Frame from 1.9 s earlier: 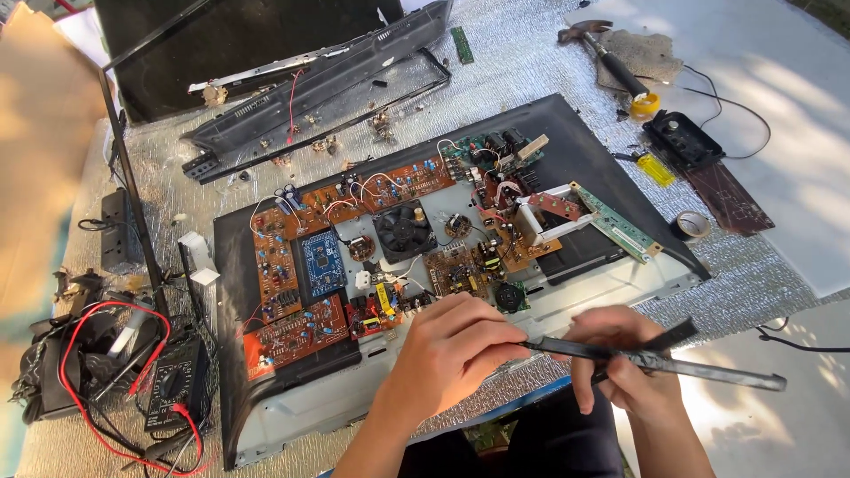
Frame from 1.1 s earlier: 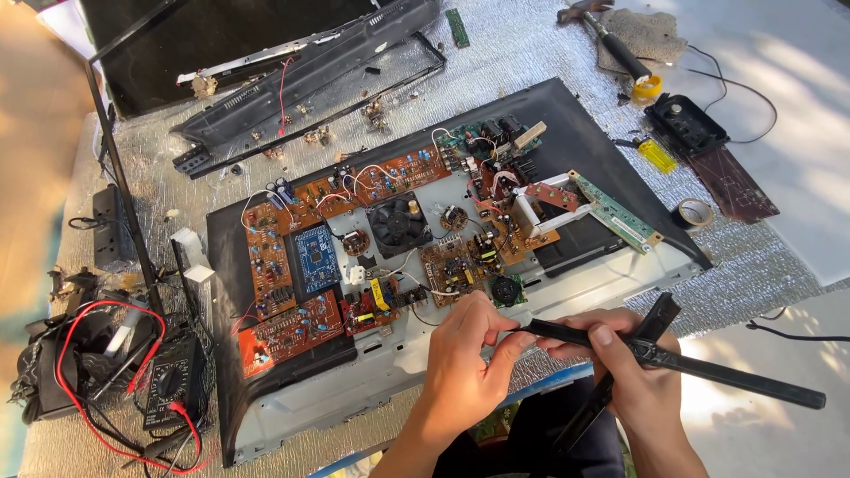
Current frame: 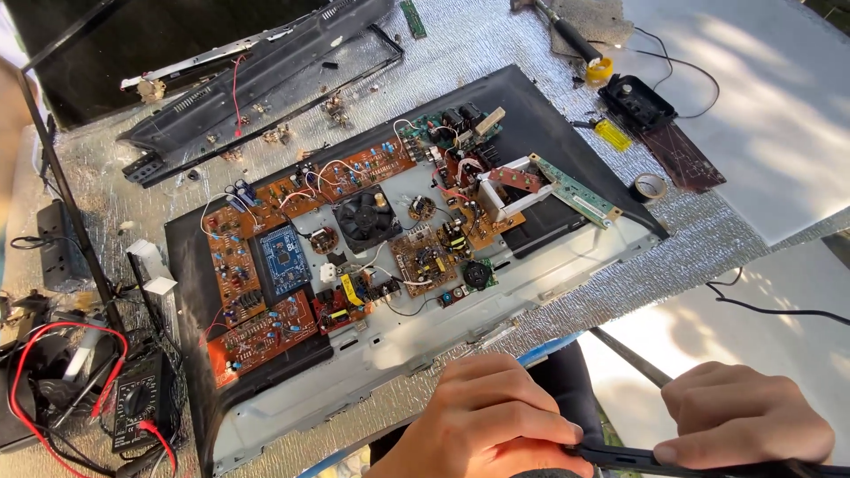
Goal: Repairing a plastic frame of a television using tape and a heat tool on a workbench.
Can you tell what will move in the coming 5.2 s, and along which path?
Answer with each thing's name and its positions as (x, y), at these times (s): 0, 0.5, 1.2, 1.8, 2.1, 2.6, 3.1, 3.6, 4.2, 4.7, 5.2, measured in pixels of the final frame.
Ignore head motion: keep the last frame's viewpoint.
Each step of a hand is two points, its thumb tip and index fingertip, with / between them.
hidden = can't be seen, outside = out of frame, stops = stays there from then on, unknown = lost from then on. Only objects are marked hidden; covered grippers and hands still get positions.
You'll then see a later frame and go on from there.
black taped cross-shaped plastic frame: (691, 459) (702, 416) (556, 310) (544, 392) (542, 419) (539, 448) (541, 461) (512, 452) (496, 443) (497, 436) (459, 436)
left hand: (592, 464)/(578, 434) (623, 429)/(600, 352) (544, 395)/(569, 382) outside outside outside outside outside outside outside outside
right hand: (698, 454)/(662, 452) (723, 434)/(636, 381) (638, 353)/(671, 297) (681, 409)/(632, 401) (672, 430)/(661, 453) outside/(603, 437) (632, 437)/(600, 427) outside/(590, 414) (643, 444)/(655, 449) (641, 433)/(605, 416) (605, 326)/(617, 317)

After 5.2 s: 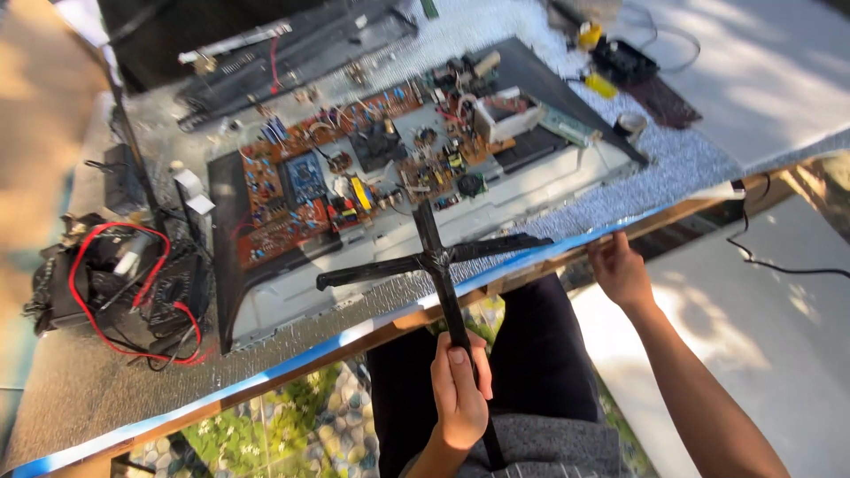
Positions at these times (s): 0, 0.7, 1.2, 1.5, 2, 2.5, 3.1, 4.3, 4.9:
black taped cross-shaped plastic frame: (440, 275) (462, 284) (452, 280) (456, 276) (463, 278) stops
left hand: (456, 347)/(490, 347) (474, 366)/(506, 367) (467, 357)/(499, 357) (473, 351)/(502, 350) (481, 354)/(509, 351) (484, 352)/(512, 352) (487, 339)/(511, 340) (488, 348)/(513, 346) (491, 345)/(518, 345)
right hand: (591, 246)/(603, 242) (574, 233)/(612, 229) (569, 254)/(574, 249) (578, 249)/(584, 239) (575, 255)/(578, 240) (576, 257)/(572, 219) (578, 257)/(576, 234) (575, 253)/(577, 226) (575, 254)/(571, 209)

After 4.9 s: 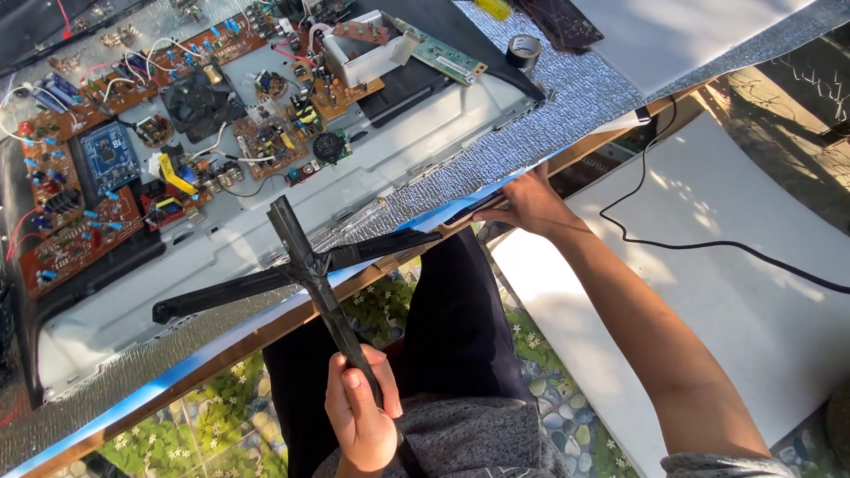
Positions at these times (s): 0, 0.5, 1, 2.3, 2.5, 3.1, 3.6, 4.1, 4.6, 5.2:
black taped cross-shaped plastic frame: (315, 281) (330, 267) (315, 262) (326, 248) (322, 255) (319, 259) (337, 257) (326, 281) (310, 285) (282, 294)
left hand: (351, 370)/(391, 359) (361, 344)/(379, 324) (343, 338)/(375, 344) (367, 333)/(379, 314) (353, 327)/(389, 338) (348, 338)/(380, 328) (361, 346)/(398, 337) (354, 379)/(395, 365) (341, 380)/(382, 366) (315, 381)/(356, 366)
right hand: (476, 222)/(469, 170) (646, 112)/(641, 134) (650, 123)/(654, 134) (651, 128)/(650, 144) (639, 117)/(644, 122) (633, 124)/(648, 125) (507, 192)/(526, 177) (471, 230)/(495, 206) (471, 221)/(489, 196) (464, 223)/(478, 198)

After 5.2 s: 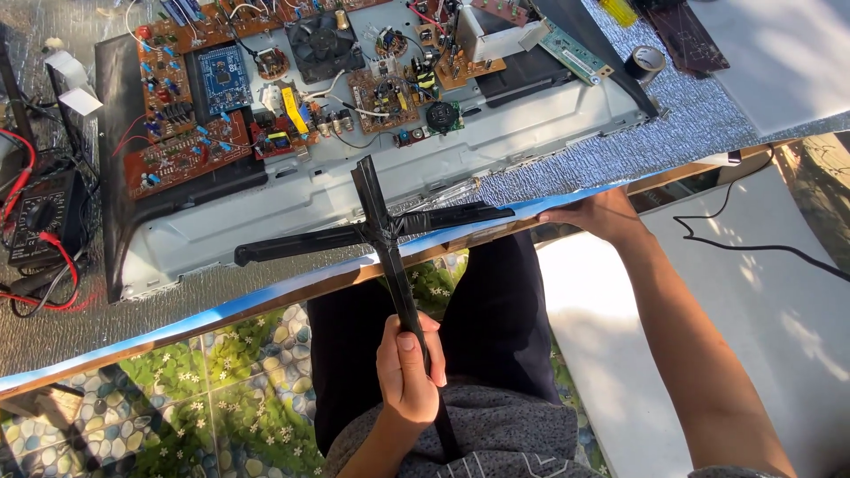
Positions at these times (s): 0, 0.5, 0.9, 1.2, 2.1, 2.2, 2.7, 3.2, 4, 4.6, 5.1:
black taped cross-shaped plastic frame: (385, 246) (373, 254) (376, 253) (375, 258) (371, 252) (352, 251) (345, 265) (346, 268) (407, 221) (780, 43) outside
left hand: (404, 336)/(441, 331) (395, 344)/(433, 339) (401, 346)/(437, 340) (400, 349)/(436, 342) (397, 337)/(427, 324) (374, 340)/(393, 322) (243, 337)/(233, 255) (252, 295)/(274, 274) (284, 418)/(358, 272) (387, 332)/(421, 314) (372, 323)/(407, 310)
right hand: (541, 220)/(558, 199) (543, 219)/(553, 192) (545, 214)/(586, 166) (543, 217)/(579, 169) (440, 369)/(433, 420) (433, 384)/(425, 407) (419, 388)/(432, 428) (416, 389)/(432, 429) (448, 381)/(437, 393) (739, 79)/(714, 76) (520, 39)/(519, 28)

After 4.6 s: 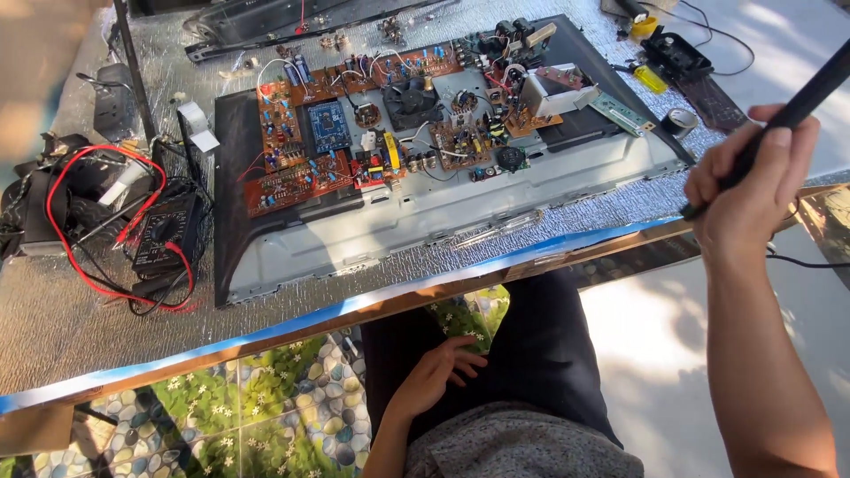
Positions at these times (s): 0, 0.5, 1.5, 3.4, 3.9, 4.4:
black taped cross-shaped plastic frame: (804, 100) (630, 40) (663, 24) (576, 5) outside outside
right hand: (773, 126)/(752, 124) (583, 99)/(580, 91) (633, 85)/(627, 59) (648, 88)/(653, 74) (619, 94)/(629, 96) (610, 123)/(629, 114)

